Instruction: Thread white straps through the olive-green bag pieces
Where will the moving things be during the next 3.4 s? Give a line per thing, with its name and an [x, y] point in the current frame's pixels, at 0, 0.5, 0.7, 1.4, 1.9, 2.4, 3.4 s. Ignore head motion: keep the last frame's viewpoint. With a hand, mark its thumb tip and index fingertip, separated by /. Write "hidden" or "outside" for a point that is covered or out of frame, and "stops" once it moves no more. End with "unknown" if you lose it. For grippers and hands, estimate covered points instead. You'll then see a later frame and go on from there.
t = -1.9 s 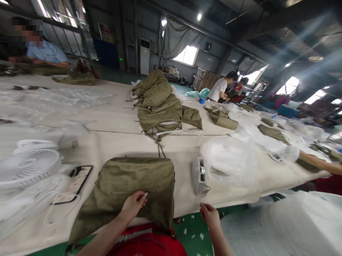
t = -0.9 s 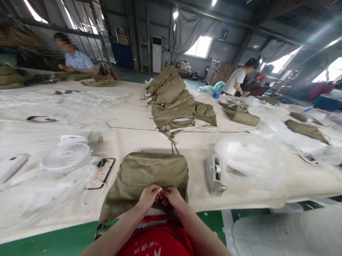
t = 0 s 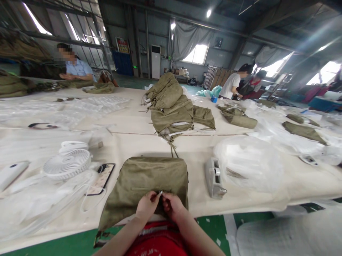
left hand: [158, 195]/[158, 196] [157, 198]/[162, 197] [158, 198]/[161, 199] [165, 186]/[166, 186] [165, 187]/[166, 189] [164, 185]/[166, 180] [148, 194]/[145, 178]
right hand: [164, 194]/[164, 199] [163, 195]/[163, 199] [164, 196]/[164, 199] [165, 192]/[166, 197] [167, 187]/[166, 192] [168, 190]/[167, 192] [164, 191]/[167, 182]

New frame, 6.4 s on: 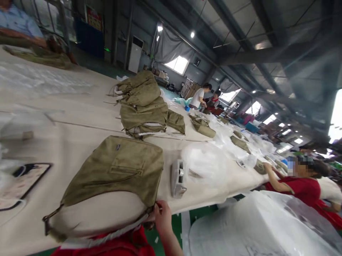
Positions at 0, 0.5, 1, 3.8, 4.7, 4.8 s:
olive-green bag: [119, 173] [119, 170] [129, 172] hidden hidden [103, 178]
right hand: [157, 204]/[154, 203] [156, 196]/[154, 194] [115, 198]/[117, 184] [202, 167]/[201, 167] [201, 168]/[199, 169] [193, 166]/[191, 168]

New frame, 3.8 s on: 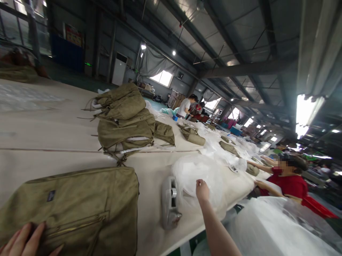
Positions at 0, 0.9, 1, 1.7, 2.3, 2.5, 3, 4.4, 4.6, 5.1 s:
olive-green bag: hidden hidden [63, 228] [71, 230] [55, 244] [46, 255] outside outside outside [59, 250]
right hand: [198, 182]/[196, 182] [196, 185]/[194, 186] [188, 185]/[185, 187] outside outside outside outside outside outside outside

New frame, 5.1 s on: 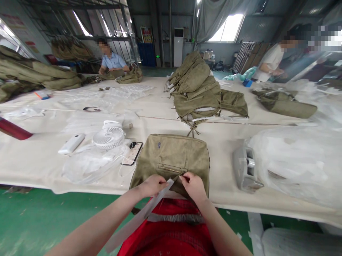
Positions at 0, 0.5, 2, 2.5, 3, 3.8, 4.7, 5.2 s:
white strap: [141, 215] [157, 204] [167, 192] [182, 171] [183, 172] [161, 199] [181, 172] [181, 172]
left hand: [171, 184]/[162, 192] [180, 178]/[172, 184] [182, 170]/[182, 175] [180, 175]/[182, 175] [181, 179]/[183, 176] [184, 172]/[181, 182] stops
right hand: [182, 177]/[183, 180] [187, 174]/[186, 173] [184, 170]/[183, 178] [182, 171]/[183, 177] [183, 171]/[183, 177] [181, 170]/[182, 177] [257, 176]/[256, 181] [259, 188]/[259, 194]

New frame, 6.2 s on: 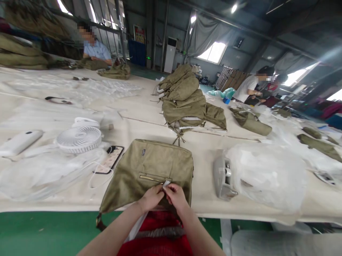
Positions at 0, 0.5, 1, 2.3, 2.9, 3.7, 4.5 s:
white strap: [139, 223] [142, 220] [149, 217] [165, 188] [150, 209] [164, 220] [179, 221]
left hand: [163, 191]/[164, 196] [165, 182]/[162, 192] [167, 189]/[163, 198] [162, 192]/[162, 198] [160, 187]/[163, 201] [115, 176]/[117, 169] [122, 181]/[118, 170]
right hand: [164, 186]/[166, 193] [164, 191]/[164, 196] [165, 193]/[163, 197] [163, 193]/[163, 199] [165, 183]/[161, 185] [169, 186]/[168, 189] [170, 186]/[167, 191]

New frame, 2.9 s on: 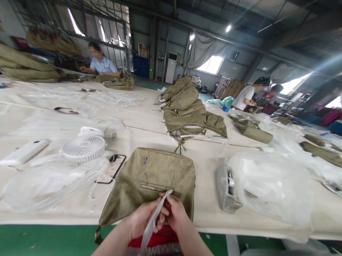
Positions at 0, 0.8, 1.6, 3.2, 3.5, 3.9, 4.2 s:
olive-green bag: [154, 182] [156, 183] [157, 184] [115, 231] [142, 183] [156, 182] [155, 183]
white strap: [152, 223] [166, 235] [182, 236] outside [176, 235] [182, 230] [182, 230]
left hand: [162, 198]/[165, 213] [117, 186]/[119, 179] [124, 191]/[120, 180] unknown
right hand: [167, 193]/[163, 196] [171, 197]/[170, 200] [172, 197]/[169, 203] outside [174, 203]/[168, 199] [184, 195]/[184, 186] [183, 201]/[181, 190]

